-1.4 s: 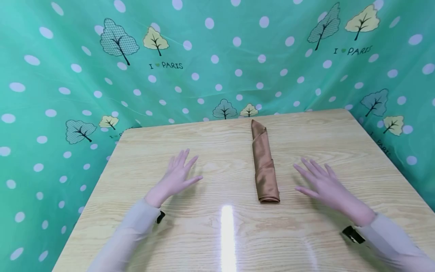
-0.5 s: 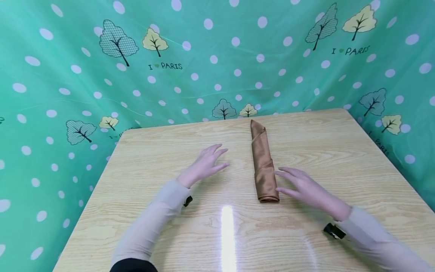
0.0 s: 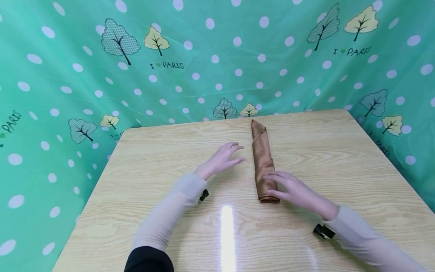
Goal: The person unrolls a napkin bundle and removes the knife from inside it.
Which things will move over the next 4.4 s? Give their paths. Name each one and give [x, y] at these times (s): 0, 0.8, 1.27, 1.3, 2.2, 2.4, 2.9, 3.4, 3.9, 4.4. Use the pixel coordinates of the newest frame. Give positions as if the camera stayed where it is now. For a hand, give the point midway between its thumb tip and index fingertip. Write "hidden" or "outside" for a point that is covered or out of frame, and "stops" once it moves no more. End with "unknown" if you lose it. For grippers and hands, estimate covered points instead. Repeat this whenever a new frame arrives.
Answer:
left hand: [242, 153] [261, 154] [264, 155] [264, 155] [264, 158] stops
right hand: [265, 186] [260, 188] [260, 191] [260, 191] [257, 194] [257, 194] [260, 194] [265, 188] [272, 183] [283, 179]

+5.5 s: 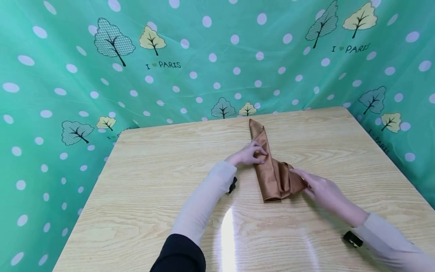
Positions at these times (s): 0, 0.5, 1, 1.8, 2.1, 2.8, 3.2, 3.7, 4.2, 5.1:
right hand: [298, 181] [304, 177] [314, 171] [322, 181] [322, 186] [311, 186] [301, 191] [297, 197] stops

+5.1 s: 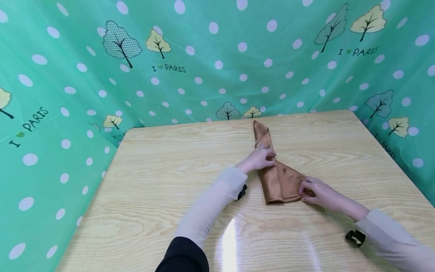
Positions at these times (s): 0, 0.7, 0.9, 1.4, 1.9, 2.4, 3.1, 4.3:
brown satin napkin: [277, 176] [275, 176] [275, 176] [275, 177] [274, 177] [274, 176] [268, 175] [265, 174]
left hand: [275, 160] [275, 162] [275, 163] [273, 162] [271, 161] [267, 158] [252, 157] [242, 160]

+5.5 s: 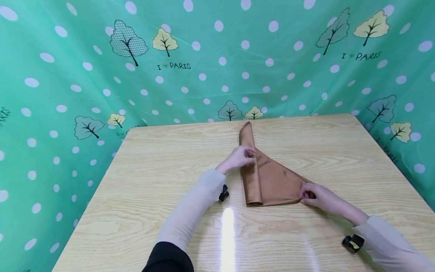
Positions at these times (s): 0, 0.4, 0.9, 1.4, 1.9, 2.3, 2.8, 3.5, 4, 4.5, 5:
brown satin napkin: [266, 175] [266, 175] [265, 175] [265, 175] [265, 175] [265, 175] [264, 174] [263, 174] [260, 173] [258, 173] [255, 173]
left hand: [254, 157] [257, 159] [257, 161] [258, 161] [257, 162] [255, 161] [253, 160] [250, 158] [243, 154] [234, 154] [227, 158]

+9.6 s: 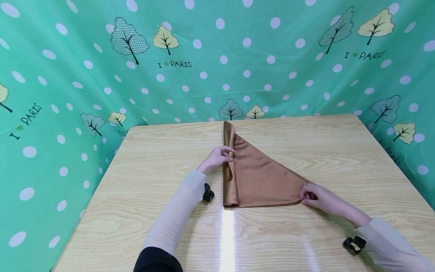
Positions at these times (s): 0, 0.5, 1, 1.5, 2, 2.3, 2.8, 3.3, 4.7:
left hand: [231, 156] [223, 154] [216, 155] [213, 156] [212, 158] [211, 158] [211, 156] [218, 160] [222, 165]

